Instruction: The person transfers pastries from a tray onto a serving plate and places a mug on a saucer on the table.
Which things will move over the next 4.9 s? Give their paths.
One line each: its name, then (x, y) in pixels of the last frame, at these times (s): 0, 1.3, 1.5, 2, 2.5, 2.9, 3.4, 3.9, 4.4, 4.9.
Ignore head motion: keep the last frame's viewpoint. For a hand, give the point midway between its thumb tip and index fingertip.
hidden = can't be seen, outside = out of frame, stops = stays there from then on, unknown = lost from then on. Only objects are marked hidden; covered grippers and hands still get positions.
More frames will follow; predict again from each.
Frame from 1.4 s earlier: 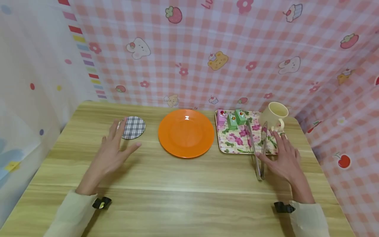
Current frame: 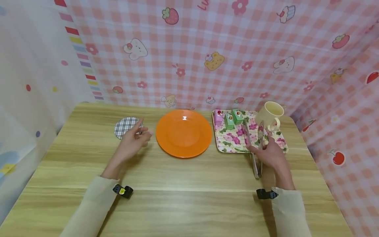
metal tongs: (255, 148) (261, 148) (262, 148) (262, 147) (262, 145) (260, 142) (255, 136) (251, 134) stops
left hand: (149, 123) (159, 131) (159, 132) stops
right hand: (254, 138) (257, 145) (258, 144) (258, 145) (259, 144) (257, 139) (252, 136) (249, 132) stops

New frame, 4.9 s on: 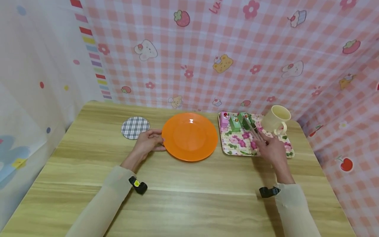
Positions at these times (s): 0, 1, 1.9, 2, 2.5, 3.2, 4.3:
metal tongs: (256, 134) (256, 128) (239, 128) (237, 128) (224, 129) (209, 138) (198, 147)
green cake slice: (244, 120) (244, 111) (226, 111) (224, 111) (211, 113) (193, 125) (181, 136)
right hand: (253, 134) (254, 132) (237, 132) (236, 132) (224, 134) (209, 143) (199, 150)

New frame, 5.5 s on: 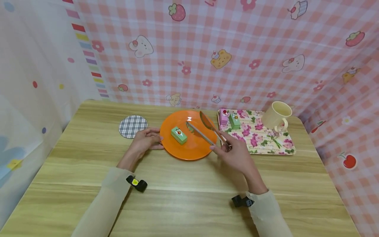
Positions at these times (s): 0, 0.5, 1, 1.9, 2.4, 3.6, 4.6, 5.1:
metal tongs: (208, 133) (217, 128) (227, 124) (237, 126) (239, 127) (241, 131) (246, 131) (248, 131)
right hand: (211, 138) (219, 134) (227, 130) (237, 129) (239, 129) (241, 133) (245, 133) (246, 134)

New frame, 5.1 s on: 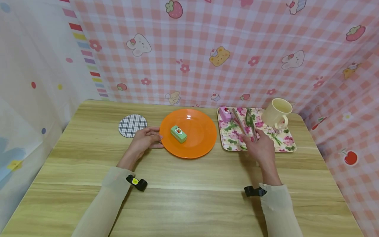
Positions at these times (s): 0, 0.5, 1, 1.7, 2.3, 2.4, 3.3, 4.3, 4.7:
metal tongs: (248, 128) (245, 129) (248, 129) (245, 131) (246, 128) (246, 126) (242, 122) (222, 127) (220, 128)
green cake slice: hidden hidden hidden (238, 119) (239, 115) (238, 114) (234, 107) (208, 116) (206, 116)
right hand: (245, 131) (243, 132) (245, 132) (242, 132) (244, 130) (245, 130) (241, 126) (221, 131) (219, 132)

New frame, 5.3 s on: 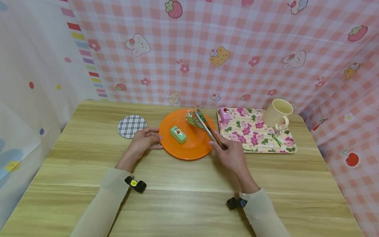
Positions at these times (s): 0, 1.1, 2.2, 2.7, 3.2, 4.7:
metal tongs: (210, 130) (203, 136) (209, 129) (216, 125) (229, 122) (232, 128)
green cake slice: (194, 118) (190, 125) stops
right hand: (210, 135) (204, 140) (211, 134) (219, 130) (229, 128) (231, 131)

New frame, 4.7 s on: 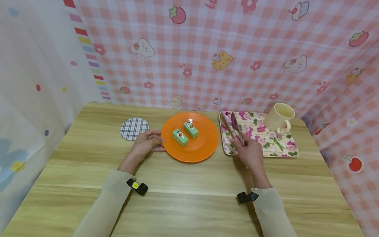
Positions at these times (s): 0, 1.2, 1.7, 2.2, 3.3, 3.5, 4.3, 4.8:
metal tongs: (234, 131) (239, 129) (234, 128) (227, 129) (213, 137) (213, 137) (215, 135) (216, 134)
pink cake slice: (227, 118) (229, 114) (223, 112) (214, 113) (199, 126) stops
right hand: (233, 134) (237, 133) (233, 132) (226, 133) (214, 141) (214, 141) (216, 139) (217, 138)

